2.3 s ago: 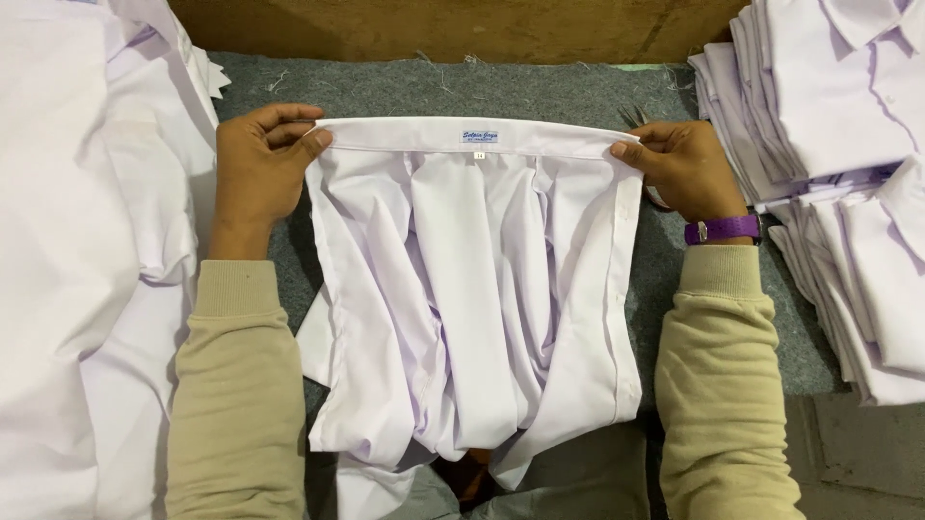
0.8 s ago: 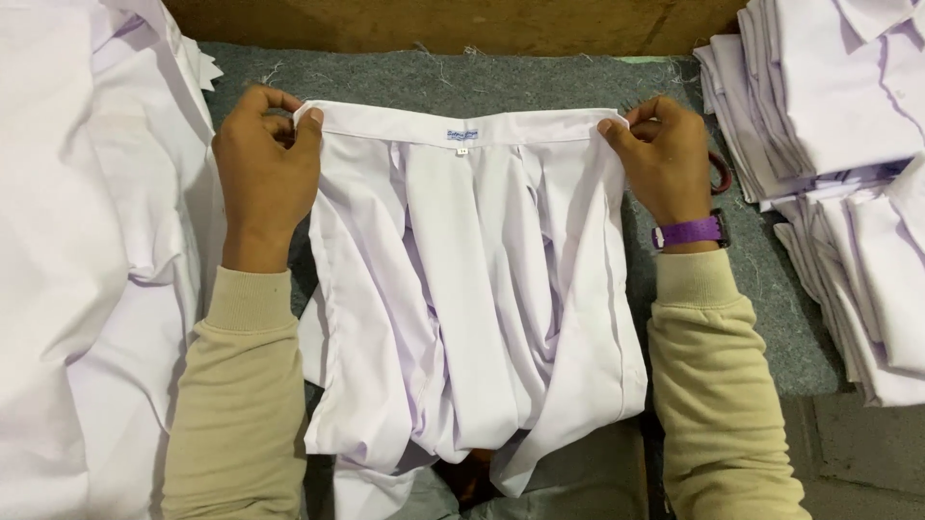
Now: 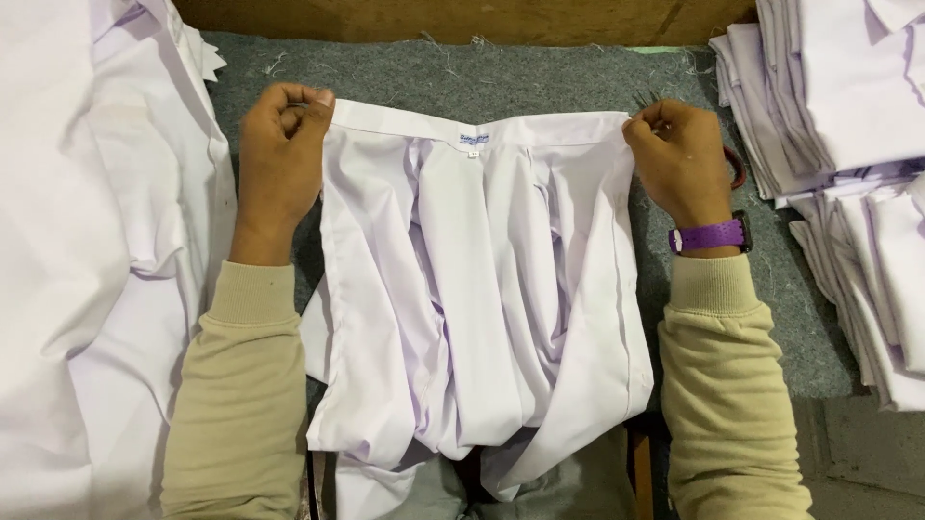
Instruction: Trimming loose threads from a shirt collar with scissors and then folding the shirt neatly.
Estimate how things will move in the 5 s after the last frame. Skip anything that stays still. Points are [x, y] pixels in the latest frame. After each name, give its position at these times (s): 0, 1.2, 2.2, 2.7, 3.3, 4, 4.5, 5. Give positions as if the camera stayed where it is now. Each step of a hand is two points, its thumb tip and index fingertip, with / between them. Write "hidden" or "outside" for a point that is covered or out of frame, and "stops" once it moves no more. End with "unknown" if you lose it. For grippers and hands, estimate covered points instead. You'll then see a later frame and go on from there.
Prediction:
left hand: [330, 95]/[327, 111] [412, 169]/[381, 155] [412, 150]/[425, 169] [370, 136]/[382, 135] [337, 147]/[317, 156] [338, 120]/[324, 121] [402, 126]/[402, 127] [458, 173]/[455, 159]
right hand: [631, 125]/[630, 141] [530, 157]/[552, 123] [532, 156]/[506, 128] [554, 138]/[544, 125] [617, 143]/[629, 143] [608, 145]/[620, 166] [577, 127]/[579, 136] [532, 170]/[526, 156]

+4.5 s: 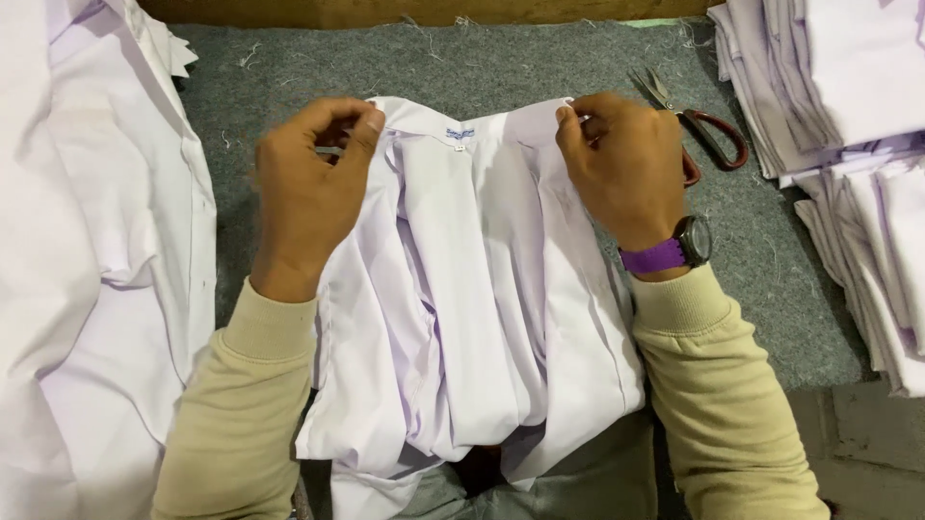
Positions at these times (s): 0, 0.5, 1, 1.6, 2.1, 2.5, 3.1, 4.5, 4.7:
left hand: [376, 117]/[377, 118] [440, 164]/[435, 150] [427, 165]/[429, 150] [445, 167]/[445, 158] [464, 197]/[460, 180] [461, 199]/[454, 189] [454, 190]/[447, 183] [454, 196]/[455, 181] [449, 199]/[459, 182]
right hand: [565, 110]/[567, 119] [518, 159]/[512, 143] [518, 161]/[511, 144] [481, 174]/[479, 171] [480, 197]/[479, 199] [481, 196]/[485, 204] [481, 190]/[495, 191] [474, 188]/[479, 184] [474, 192]/[476, 188]

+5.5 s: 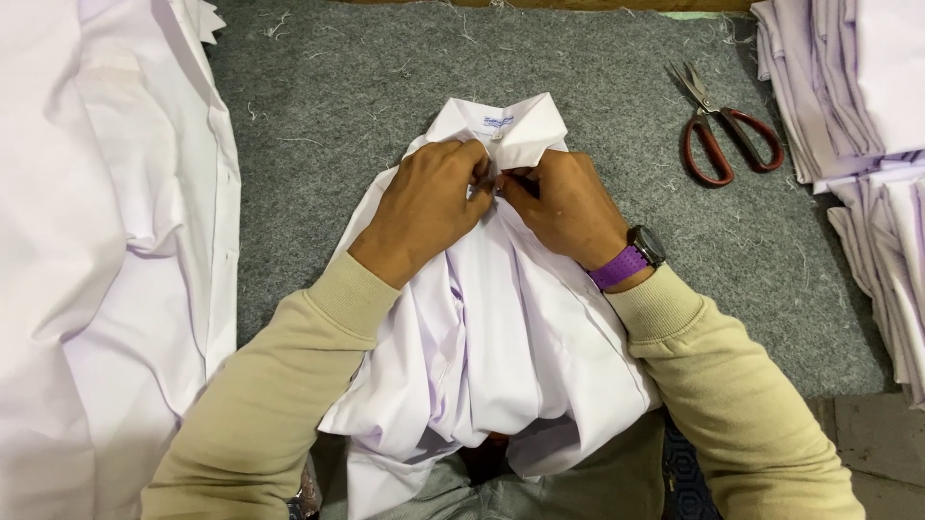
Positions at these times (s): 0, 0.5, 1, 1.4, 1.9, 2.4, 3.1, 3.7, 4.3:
left hand: [486, 186]/[478, 179] [491, 177]/[492, 161] [492, 162]/[492, 150] [487, 156]/[497, 150] [498, 165]/[500, 153] [490, 151]/[500, 143] [490, 148]/[469, 115] [494, 145]/[460, 112] [492, 146]/[469, 110]
right hand: [507, 182]/[507, 176] [509, 172]/[506, 163] [508, 160]/[506, 158] [508, 159]/[500, 156] [498, 166]/[502, 154] [493, 169]/[511, 149] [500, 168]/[505, 151] [495, 165]/[504, 149] [495, 161]/[514, 148]

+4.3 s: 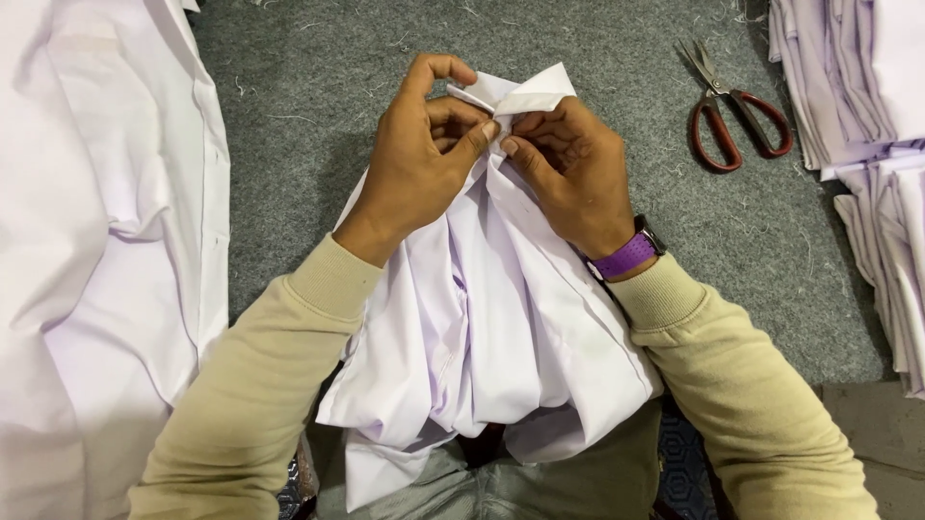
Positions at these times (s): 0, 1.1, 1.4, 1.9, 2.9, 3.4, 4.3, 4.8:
left hand: [496, 128]/[473, 88] [483, 175]/[497, 161] [490, 173]/[493, 161] [474, 190]/[468, 176] [478, 168]/[451, 138] [474, 155]/[486, 131] [438, 150]/[487, 126] [451, 110]/[450, 73]
right hand: [499, 143]/[519, 131] [518, 180]/[519, 158] [505, 186]/[505, 166] [488, 211]/[495, 184] [482, 198]/[514, 198] [513, 144]/[530, 101] [543, 149]/[532, 138] [552, 124]/[553, 104]

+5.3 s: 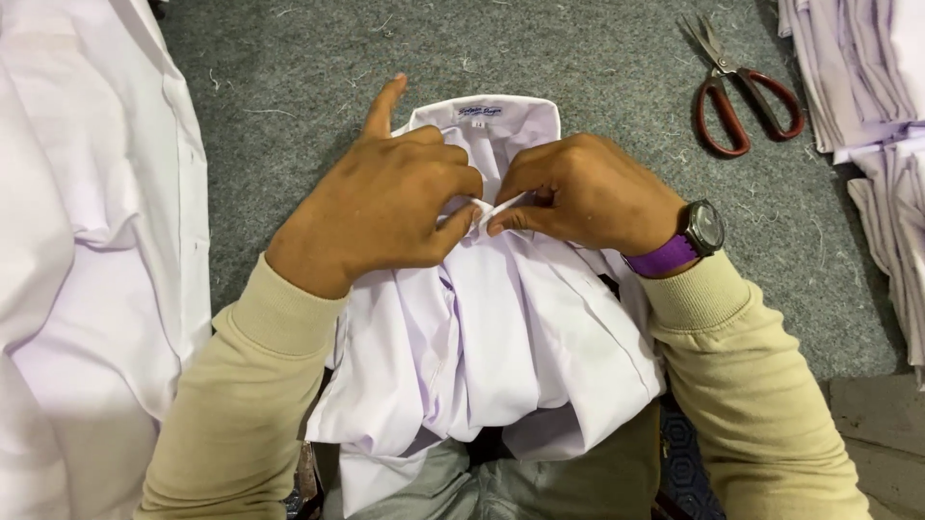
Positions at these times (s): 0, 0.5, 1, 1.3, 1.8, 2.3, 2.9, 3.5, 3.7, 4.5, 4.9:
white collared shirt: [484, 295] [483, 298] [482, 297] [485, 295] [489, 295] [488, 298] [487, 295] [498, 295] [498, 298] [501, 318] [498, 318]
left hand: [473, 210]/[462, 210] [474, 195]/[476, 203] [473, 229]/[471, 190] [503, 227]/[487, 192] [515, 210]/[489, 194] [512, 208]/[501, 202] [523, 204]/[501, 203] [481, 201]/[475, 198] [458, 193]/[448, 196] [519, 263]/[499, 267] [509, 286]/[498, 287]
right hand: [493, 229]/[501, 209] [493, 222]/[519, 210] [502, 220]/[501, 196] [503, 211]/[499, 196] [514, 198]/[507, 187] [527, 200]/[512, 194] [530, 186]/[525, 179] [559, 164]/[567, 153] [568, 156]/[585, 142] [595, 129]/[621, 164] [645, 116]/[614, 170]

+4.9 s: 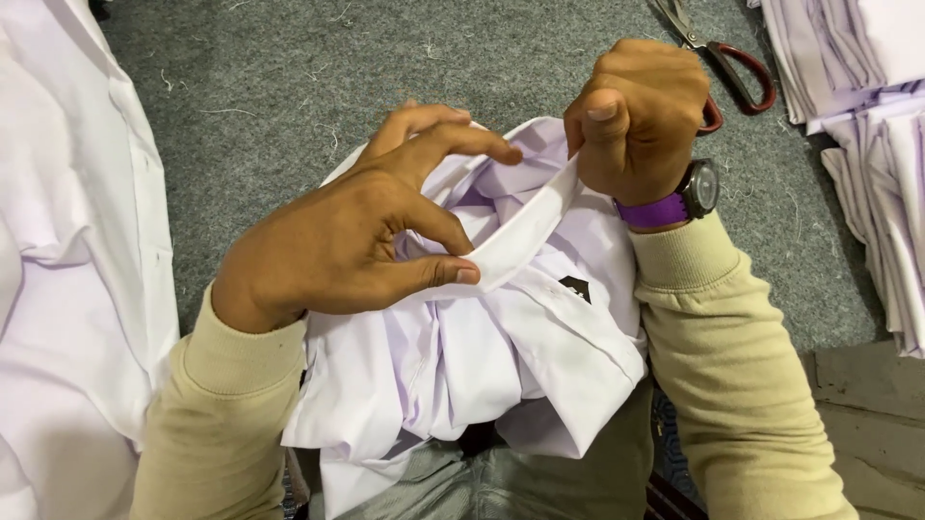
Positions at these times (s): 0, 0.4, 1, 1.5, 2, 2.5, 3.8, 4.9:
white collared shirt: [467, 315] [459, 310] [454, 298] [453, 303] [465, 299] [467, 292] [455, 282] [451, 287]
left hand: [476, 281]/[466, 284] [472, 162]/[480, 117] [349, 123]/[397, 69] [445, 100]/[435, 118] [409, 98]/[411, 103] [388, 107]/[390, 97] [402, 168]/[420, 156] [392, 114]/[360, 104]
right hand: [601, 96]/[580, 154] [567, 166]/[521, 125] [516, 143]/[500, 91] [483, 162]/[455, 107] [525, 117]/[469, 91] [552, 85]/[507, 70] [480, 148]/[467, 144] [443, 192]/[464, 191]

